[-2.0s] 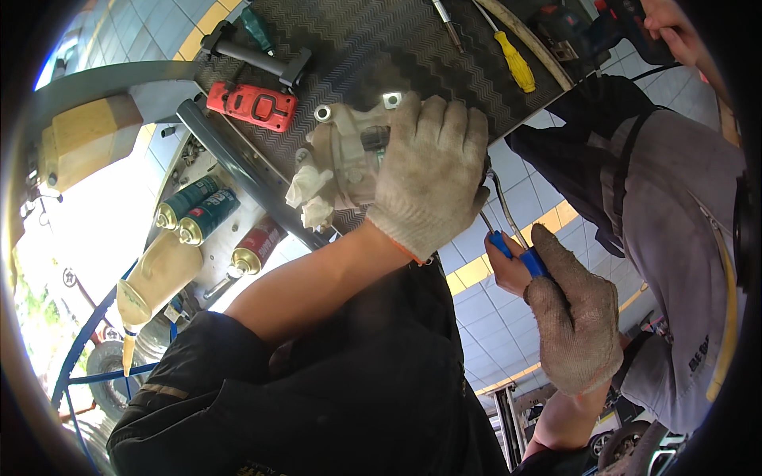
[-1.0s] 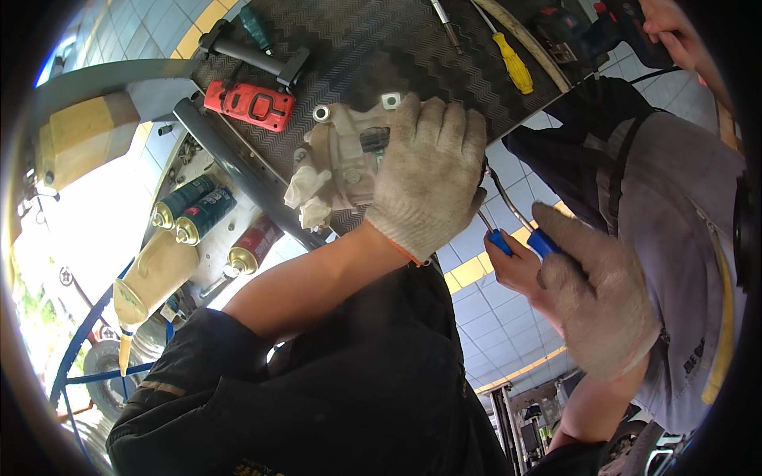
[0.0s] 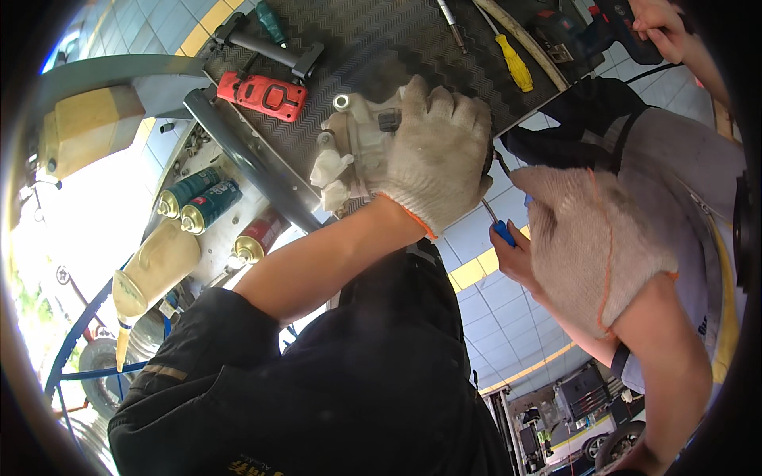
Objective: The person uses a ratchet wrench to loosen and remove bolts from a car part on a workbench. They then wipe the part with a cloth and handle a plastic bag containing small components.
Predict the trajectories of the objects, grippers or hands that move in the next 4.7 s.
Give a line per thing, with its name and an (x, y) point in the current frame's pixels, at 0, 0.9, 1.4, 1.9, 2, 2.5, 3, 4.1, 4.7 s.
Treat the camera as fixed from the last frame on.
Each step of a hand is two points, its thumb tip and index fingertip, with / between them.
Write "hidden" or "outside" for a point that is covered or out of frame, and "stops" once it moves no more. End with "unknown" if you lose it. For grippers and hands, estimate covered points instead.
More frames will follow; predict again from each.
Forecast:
blue-handled pry tool with bent shaft: (525, 196) (550, 209) (443, 246) (451, 247) (454, 250) (566, 228) (537, 214) (545, 205) (563, 189)
left hand: (479, 170)/(475, 108) (481, 167)/(471, 106) (462, 184)/(461, 105) (463, 183)/(467, 108) (464, 181)/(469, 108) (474, 167)/(477, 108) (479, 171)/(473, 113) (477, 165)/(475, 106) (481, 165)/(477, 107)
right hand: (543, 222)/(536, 209) (508, 274)/(523, 234) (381, 284)/(430, 244) (387, 284)/(435, 245) (386, 278)/(436, 245) (556, 281)/(529, 260) (557, 298)/(549, 284) (506, 290)/(503, 275) (651, 281)/(598, 263)

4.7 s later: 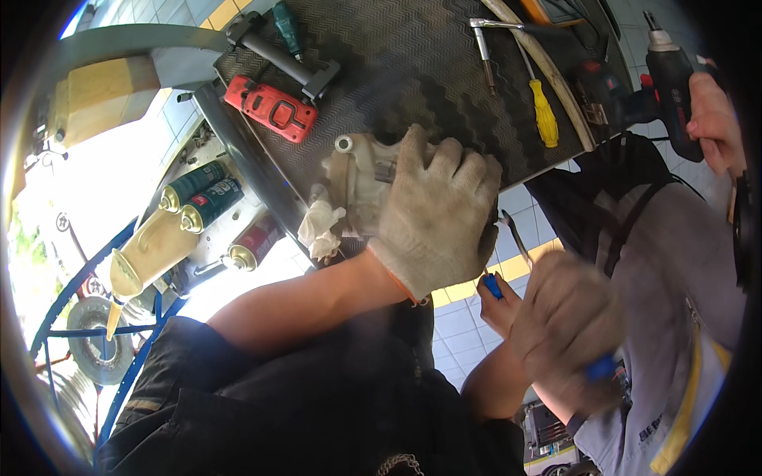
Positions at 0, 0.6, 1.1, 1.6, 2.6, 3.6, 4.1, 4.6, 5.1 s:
blue-handled pry tool with bent shaft: (551, 292) (575, 230) (576, 228) (575, 202) (560, 255) (561, 183) (560, 235) (542, 275) (576, 183)
left hand: (483, 222)/(492, 162) (484, 225)/(494, 163) (486, 225)/(494, 164) (490, 223)/(492, 171) (487, 216)/(491, 166) (482, 215)/(486, 168) (478, 206)/(489, 163) stops
right hand: (596, 410)/(560, 369) (696, 257)/(628, 274) (693, 252)/(629, 271) (686, 172)/(627, 220) (653, 287)/(596, 290) (671, 137)/(621, 191) (656, 309)/(602, 279) (624, 403)/(598, 359) (678, 146)/(636, 188)

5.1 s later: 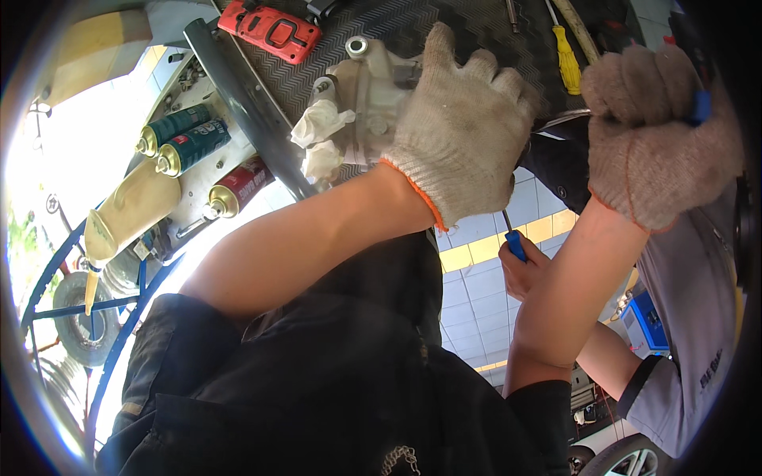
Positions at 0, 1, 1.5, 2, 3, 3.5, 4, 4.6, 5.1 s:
blue-handled pry tool with bent shaft: (619, 111) (587, 219) (586, 243) (508, 262) (479, 267) (452, 205) (580, 144) (505, 172) (462, 189)
metal brake caliper: (398, 109) (395, 105) (398, 105) (410, 103) (410, 107) (457, 129) (453, 109) (449, 88) (455, 90)
left hand: (500, 143)/(517, 96) (493, 145)/(510, 85) (489, 147)/(506, 94) (496, 130)/(506, 87) (450, 161)/(477, 73) (492, 121)/(495, 83) (472, 120)/(475, 79) (458, 149)/(472, 97) (456, 152)/(477, 96)

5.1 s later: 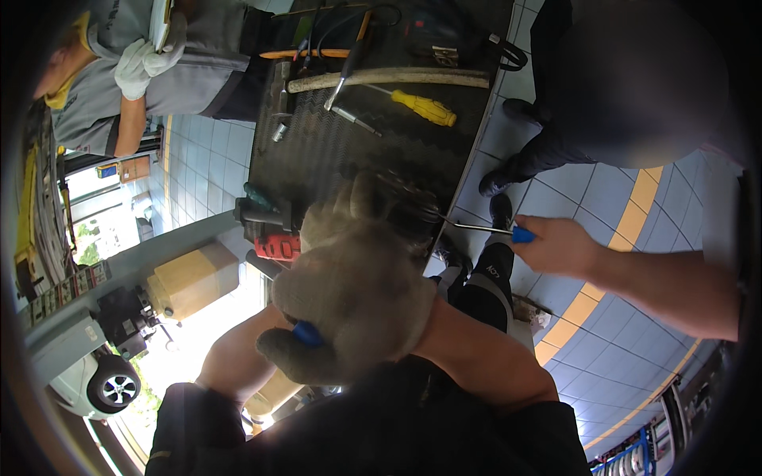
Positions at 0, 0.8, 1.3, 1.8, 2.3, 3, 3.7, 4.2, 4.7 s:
blue-handled pry tool with bent shaft: (324, 314) (335, 302) (322, 308) (320, 308) (341, 322) (341, 342) (332, 345) (330, 342) (331, 337)
metal brake caliper: (369, 226) (368, 230) (367, 229) (366, 228) (374, 225) (380, 227) (382, 211) (374, 223) (371, 248)
left hand: (406, 259)/(388, 213) (404, 258)/(384, 210) (399, 262)/(378, 213) (405, 243)/(381, 199) (411, 237)/(388, 188) (403, 219)/(382, 183) (398, 202)/(384, 178) (394, 217)/(388, 185) (380, 223)/(372, 189)
right hand: (287, 342)/(318, 311) (268, 326)/(320, 301) (267, 335)/(310, 307) (274, 327)/(307, 303) (309, 334)/(325, 302) (512, 309)/(511, 285) (530, 298)/(533, 276) (534, 302)/(532, 277) (287, 364)/(289, 318)

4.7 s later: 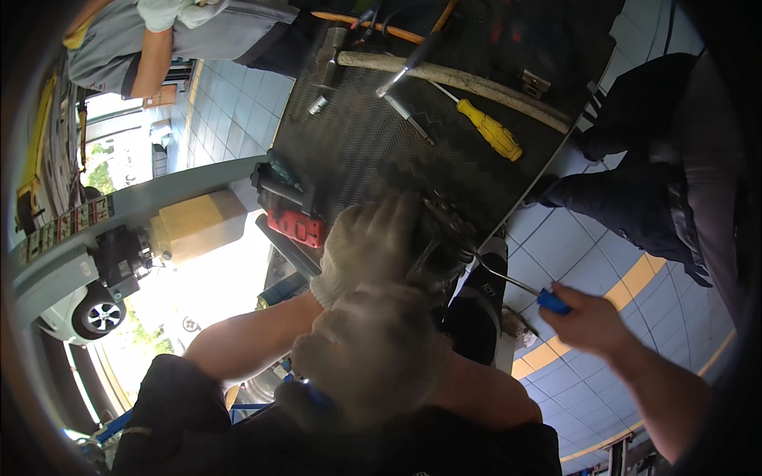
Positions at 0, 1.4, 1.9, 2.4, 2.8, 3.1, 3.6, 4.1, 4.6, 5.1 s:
blue-handled pry tool with bent shaft: (339, 367) (450, 342) (414, 359) (392, 364) (403, 360) (419, 357) (372, 353) (445, 359) (384, 359) (532, 311)
metal brake caliper: (393, 259) (389, 274) (390, 274) (389, 277) (393, 282) stops
left hand: (408, 235)/(409, 198) (430, 255)/(427, 200) (433, 253)/(431, 194) (442, 263)/(428, 192) (449, 272)/(421, 207) (452, 257)/(428, 208) (457, 269)/(424, 211) (454, 269)/(421, 211) (457, 264)/(423, 209) (455, 265)/(427, 214)
right hand: (290, 384)/(300, 341) (432, 375)/(444, 368) (401, 385)/(408, 370) (387, 366)/(374, 355) (391, 394)/(393, 384) (406, 402)/(415, 392) (338, 420)/(351, 375) (386, 404)/(391, 374) (354, 384)/(358, 366) (513, 266)/(533, 266)

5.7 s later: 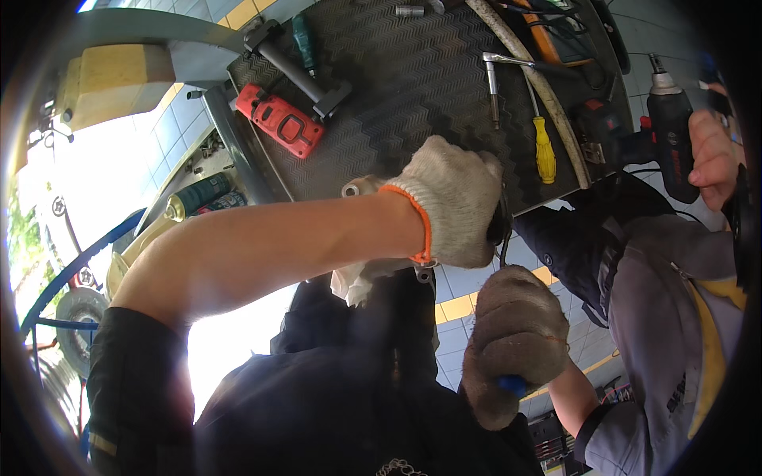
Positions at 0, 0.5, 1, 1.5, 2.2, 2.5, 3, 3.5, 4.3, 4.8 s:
blue-handled pry tool with bent shaft: (507, 321) (529, 320) (562, 297) (566, 292) (537, 317) (533, 303) (524, 311) (554, 320) (562, 280) (565, 262)
right hand: (510, 329)/(491, 343) (561, 283)/(546, 308) (575, 349)/(553, 340) (588, 312)/(577, 315) (545, 400)/(530, 364) (551, 356)/(531, 356) (570, 375)/(537, 367) (620, 399)/(587, 402) (638, 350)/(597, 350) (655, 277)/(611, 301)

